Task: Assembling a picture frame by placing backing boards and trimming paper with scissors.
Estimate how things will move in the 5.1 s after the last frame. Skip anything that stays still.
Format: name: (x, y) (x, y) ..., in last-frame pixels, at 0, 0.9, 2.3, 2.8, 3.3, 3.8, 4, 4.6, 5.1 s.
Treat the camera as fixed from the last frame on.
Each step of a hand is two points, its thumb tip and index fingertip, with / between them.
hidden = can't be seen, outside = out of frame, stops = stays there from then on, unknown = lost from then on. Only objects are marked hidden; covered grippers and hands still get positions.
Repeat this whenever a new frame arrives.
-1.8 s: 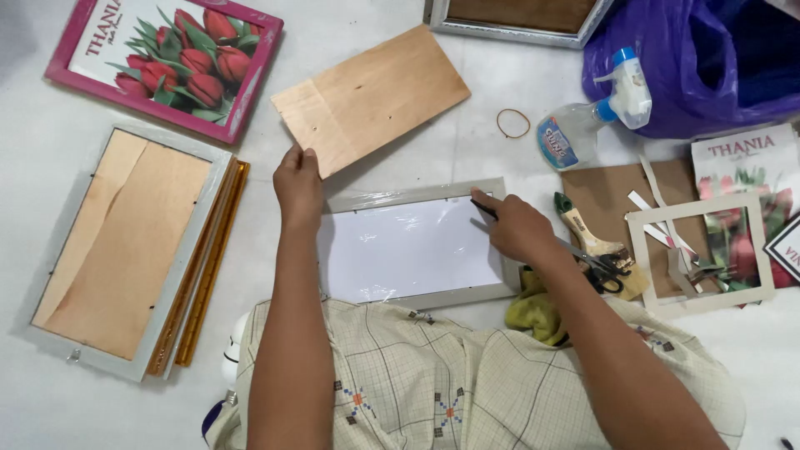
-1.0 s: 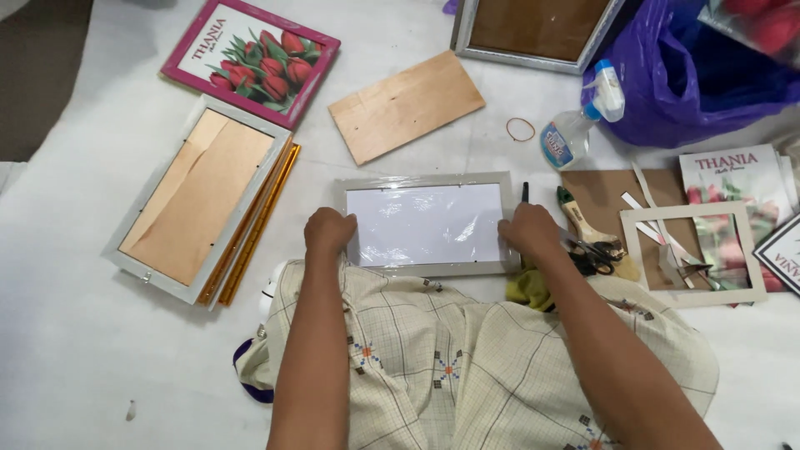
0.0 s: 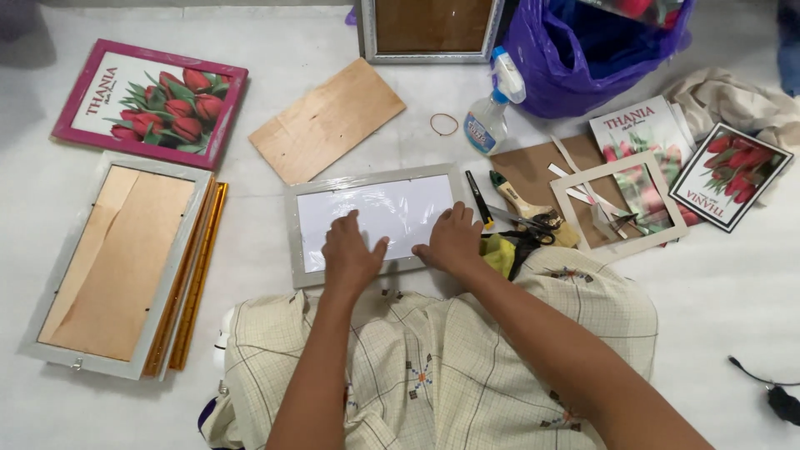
clear plastic film: (381, 219) (396, 226) (420, 214) (461, 196) (464, 198) (464, 181) (461, 178) (426, 207) (405, 214)
left hand: (383, 239)/(355, 215) (401, 254)/(385, 226) (384, 221)/(371, 195) (373, 245)/(333, 230) (345, 228)/(321, 207) (379, 237)/(358, 212) (381, 237)/(361, 212) (386, 191)/(389, 216) (368, 221)/(366, 224)
right hand: (416, 248)/(449, 213) (424, 237)/(432, 211) (455, 197)/(456, 201) (501, 197)/(502, 199) (503, 179)/(500, 180) (488, 172)/(485, 171) (490, 177)/(488, 176) (423, 245)/(416, 231) (438, 204)/(424, 192)

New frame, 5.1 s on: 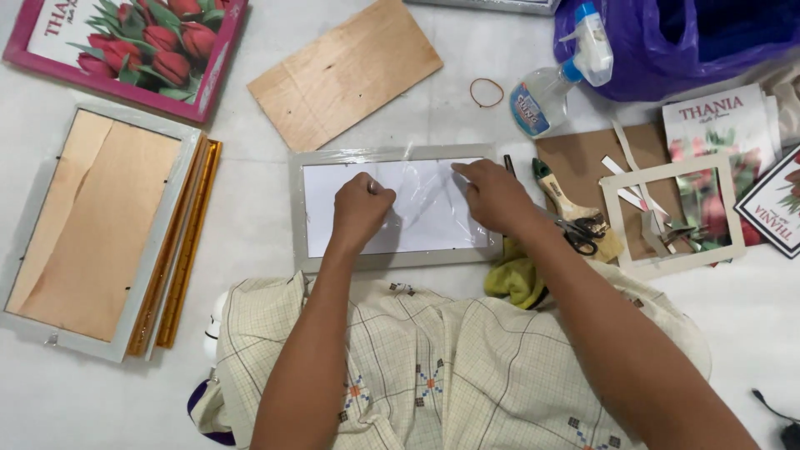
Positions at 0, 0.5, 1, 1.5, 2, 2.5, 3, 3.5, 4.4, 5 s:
black and yellow utility knife: (509, 167) (509, 167) (509, 167) (514, 165) (498, 142) (479, 160) (473, 163) (493, 164) (469, 144) (461, 132)
clear plastic film: (431, 198) (428, 206) (424, 197) (418, 195) (398, 185) (411, 205) (416, 203) (416, 206) (424, 202) (413, 202)
left hand: (385, 199)/(381, 201) (386, 201)/(379, 208) (387, 215)/(396, 208) (386, 195)/(376, 208) (355, 196)/(336, 168) (340, 187)/(340, 190) (346, 199)/(337, 200) (345, 204)/(340, 204) (349, 209)/(342, 212) (356, 209)/(351, 207)
right hand: (471, 187)/(454, 167) (471, 197)/(450, 178) (472, 196)/(451, 172) (522, 180)/(532, 175) (505, 154)/(502, 146) (495, 164)/(487, 158) (487, 165)/(482, 162) (504, 166)/(496, 156) (488, 141)/(480, 140) (484, 137)/(472, 130)

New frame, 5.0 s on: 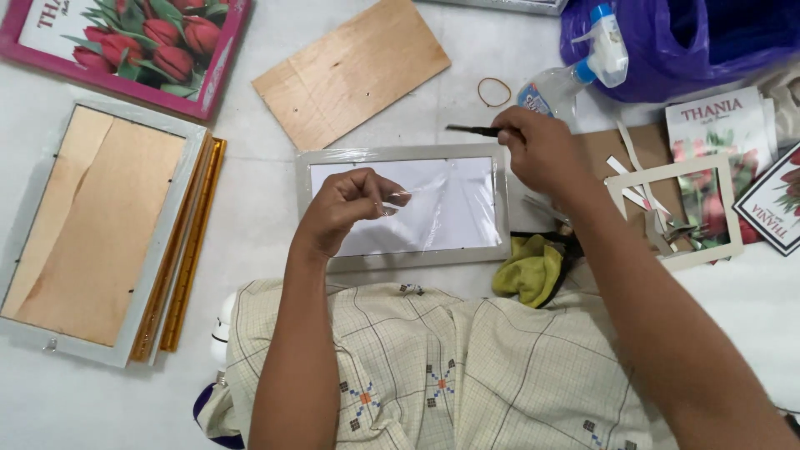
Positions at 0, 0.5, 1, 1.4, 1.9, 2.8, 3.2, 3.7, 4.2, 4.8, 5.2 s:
black and yellow utility knife: (484, 131) (458, 139) (463, 139) (463, 142) (461, 143) (469, 89) stops
grey plastic-wrapped picture frame: (402, 207) (402, 207) (402, 207) (402, 207) (402, 207) (402, 207) (402, 207) (402, 207) (411, 200) (430, 196) (437, 209)
white paper sheet: (405, 210) (405, 210) (405, 210) (405, 210) (405, 210) (405, 210) (405, 210) (405, 210) (411, 201) (430, 194) (435, 204)
clear plastic film: (440, 204) (450, 209) (447, 208) (445, 208) (446, 207) (421, 218) (490, 203) (564, 173) (554, 175) stops
left hand: (381, 210)/(375, 207) (376, 217)/(375, 213) (370, 213)/(369, 208) (371, 210)/(368, 204) (369, 207)/(365, 204) (388, 190)/(394, 184) (383, 181)/(383, 164) (310, 206)/(283, 192) (313, 208)/(289, 196) (334, 201)/(302, 180) (423, 237)/(360, 219)
right hand: (508, 137)/(496, 129) (477, 121)/(467, 133) (489, 124)/(470, 138) (486, 125)/(468, 136) (481, 126)/(466, 137) (440, 198)/(452, 175) (524, 197)/(528, 187) (635, 193)/(660, 178) (449, 251)/(447, 205) (463, 236)/(475, 192) (456, 240)/(464, 199)

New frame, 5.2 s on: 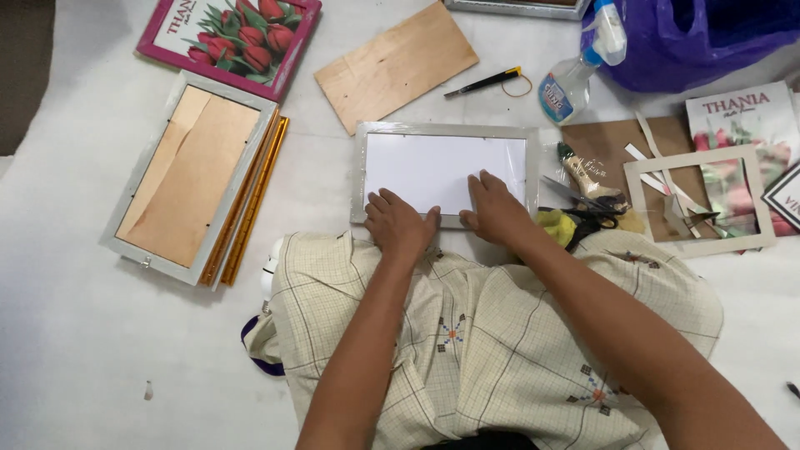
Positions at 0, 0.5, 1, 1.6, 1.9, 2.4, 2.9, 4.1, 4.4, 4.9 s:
white paper sheet: (445, 175) (439, 177) (439, 177) (437, 176) (436, 174) (435, 175) (436, 169) (419, 170) (411, 168) (364, 164)
left hand: (436, 210)/(383, 193) (439, 208)/(375, 195) (447, 210)/(372, 187) (446, 210)/(372, 185) (447, 216)/(373, 181) (428, 209)/(388, 179) (435, 202)/(420, 185) (398, 194)/(388, 199) (389, 193)/(389, 200) (327, 196)/(322, 196)
right hand: (465, 213)/(474, 178) (469, 222)/(474, 188) (465, 222)/(469, 190) (469, 227)/(467, 188) (470, 225)/(467, 185) (469, 223)/(472, 186) (469, 213)/(475, 202) (479, 219)/(489, 203) (480, 217)/(492, 211) (486, 197)/(489, 185)

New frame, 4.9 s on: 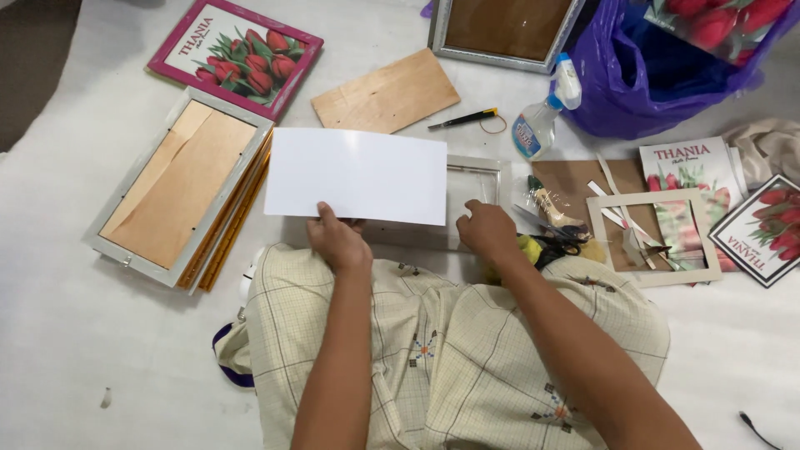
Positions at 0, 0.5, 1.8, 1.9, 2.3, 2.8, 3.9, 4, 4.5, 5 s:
white paper sheet: (356, 176) (280, 154) (287, 129) (256, 127) (209, 166) (202, 183) (192, 184) stops
cream cardboard frame mat: (652, 238) (652, 238) (652, 238) (652, 238) (652, 238) (652, 238) (652, 238) (652, 238) (652, 238) (656, 255)
left hand: (319, 204)/(314, 205) (222, 193)/(230, 193) (209, 169)/(214, 163) (188, 173)/(198, 163) (177, 199)/(187, 202) (175, 213)/(185, 215) (376, 193)/(371, 187) (451, 213)/(447, 203) (462, 230)/(456, 222) (459, 229)/(456, 221)
right hand: (467, 216)/(470, 207) (451, 222)/(450, 214) (387, 240)/(382, 237) (376, 269)/(378, 259) (363, 276)/(366, 268) (365, 276)/(366, 270) (477, 242)/(478, 230) (547, 222)/(545, 214) (650, 210)/(656, 195) (645, 195)/(680, 208)

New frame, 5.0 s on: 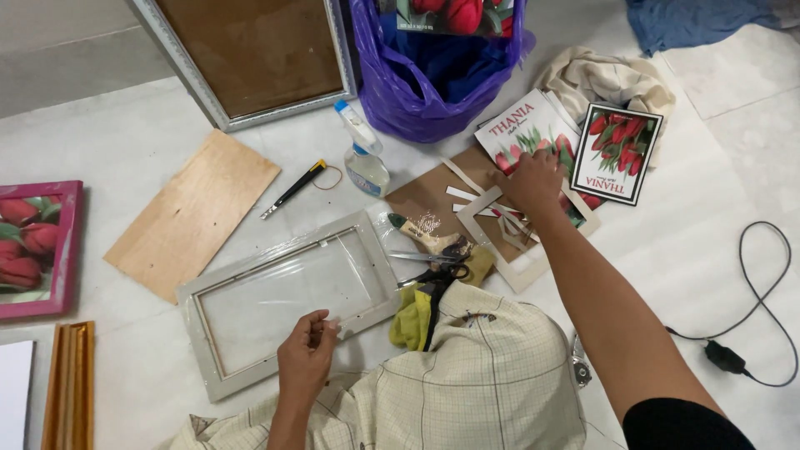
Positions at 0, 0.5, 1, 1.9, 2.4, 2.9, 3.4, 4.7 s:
large THANIA tulip print: (535, 148) (560, 138) (563, 145) (565, 137) (573, 115) (424, 226) (302, 323) (277, 259)
left hand: (334, 327)/(329, 315) (336, 326)/(331, 314) (337, 328)/(331, 315) (341, 325)/(336, 312) (345, 323)/(338, 308) (281, 318)/(333, 291) (252, 366)/(252, 349) (160, 345)/(143, 341)
right hand: (492, 172)/(526, 167) (543, 165)/(549, 163) (502, 166)/(504, 159) (488, 125)/(496, 132) (539, 109)/(539, 116) (389, 363)/(414, 374) (296, 434)/(283, 403) (347, 240)/(348, 236)

